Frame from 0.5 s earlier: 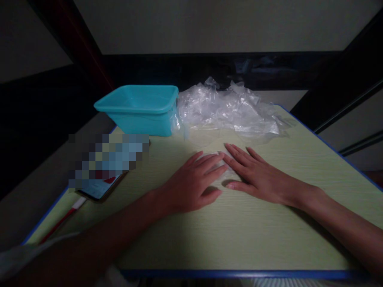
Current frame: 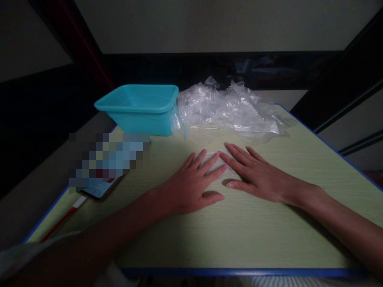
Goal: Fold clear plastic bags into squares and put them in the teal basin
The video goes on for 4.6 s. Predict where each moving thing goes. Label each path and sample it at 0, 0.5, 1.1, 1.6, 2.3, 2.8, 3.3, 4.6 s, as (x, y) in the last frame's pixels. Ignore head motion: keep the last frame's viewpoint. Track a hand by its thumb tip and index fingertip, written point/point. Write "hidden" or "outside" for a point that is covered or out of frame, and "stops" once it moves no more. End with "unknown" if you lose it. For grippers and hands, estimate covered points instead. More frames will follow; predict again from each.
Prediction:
left hand: (222, 199)/(225, 169) (221, 197)/(230, 173) (218, 179)/(222, 165) (212, 169)/(214, 162) (212, 169)/(214, 161) (212, 170)/(214, 163) (210, 171)/(213, 165) (209, 171)/(211, 169)

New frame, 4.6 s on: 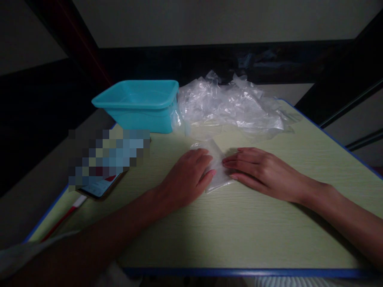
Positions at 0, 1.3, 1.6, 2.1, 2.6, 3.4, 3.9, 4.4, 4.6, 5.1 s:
left hand: (211, 169)/(213, 166) (212, 170)/(212, 169) (212, 171)/(213, 169) (212, 171)/(212, 169) (210, 169)/(214, 165) (217, 180)/(218, 182) stops
right hand: (231, 177)/(222, 170) (231, 176)/(222, 169) (231, 177)/(223, 169) (231, 177)/(222, 169) (232, 178)/(222, 169) (238, 183)/(227, 182) (239, 179)/(226, 179) (238, 174)/(230, 173) (239, 174)/(227, 170) (239, 172)/(233, 172)

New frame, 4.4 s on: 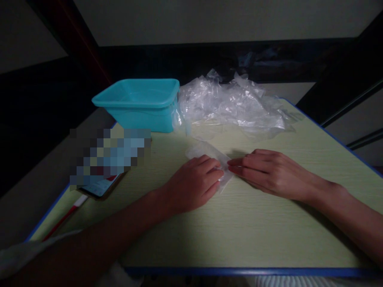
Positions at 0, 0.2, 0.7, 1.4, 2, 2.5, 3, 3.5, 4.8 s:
left hand: (219, 180)/(221, 180) (219, 181)/(221, 180) (219, 180)/(221, 180) (220, 180)/(222, 181) (220, 180)/(222, 181) (219, 181)/(222, 180) (219, 181)/(222, 181) (220, 181)/(223, 181) (226, 200)/(216, 178)
right hand: (240, 174)/(231, 173) (240, 173)/(229, 170) (241, 172)/(234, 172) (244, 170)/(229, 166) (239, 168)/(232, 169) (244, 166)/(239, 167) (241, 166)/(240, 169) (243, 165)/(237, 165) (239, 177)/(234, 176)

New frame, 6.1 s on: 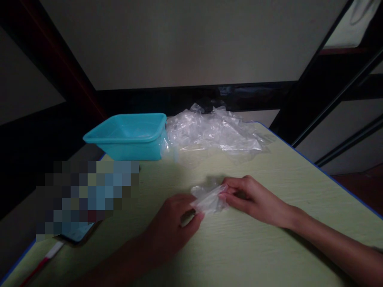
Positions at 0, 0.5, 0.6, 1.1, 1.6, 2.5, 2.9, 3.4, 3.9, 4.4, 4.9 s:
left hand: (200, 211)/(204, 219) (198, 201)/(193, 176) (199, 202)/(193, 176) (198, 206)/(196, 180) (199, 207)/(197, 178) (198, 209)/(199, 185) (196, 205)/(202, 192) (202, 212)/(202, 222) (200, 211)/(198, 226) (206, 216)/(211, 215) (210, 237)/(219, 199)
right hand: (218, 196)/(229, 205) (218, 193)/(215, 177) (219, 193)/(215, 175) (219, 192)/(215, 174) (220, 194)/(212, 177) (213, 208)/(200, 195) (211, 217)/(197, 194) (210, 219)/(197, 193) (210, 218)/(197, 194) (210, 220)/(196, 196) (211, 221)/(196, 202)

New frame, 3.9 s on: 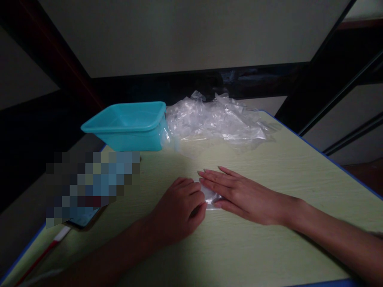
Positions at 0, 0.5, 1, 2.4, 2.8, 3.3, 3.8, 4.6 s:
left hand: (202, 199)/(200, 213) (207, 203)/(213, 202) (212, 223)/(221, 187) stops
right hand: (211, 205)/(198, 183) (212, 207)/(198, 184) (213, 208)/(197, 191) stops

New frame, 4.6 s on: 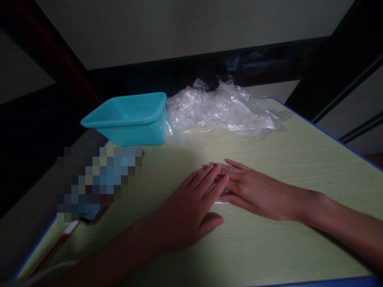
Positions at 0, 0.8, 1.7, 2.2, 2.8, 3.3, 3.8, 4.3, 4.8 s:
right hand: (219, 201)/(202, 184) (219, 201)/(201, 185) (219, 201)/(203, 186) (219, 200)/(203, 180) (220, 204)/(211, 166) (221, 206)/(211, 165) (221, 211)/(212, 167) (228, 204)/(214, 191) (235, 211)/(211, 207)

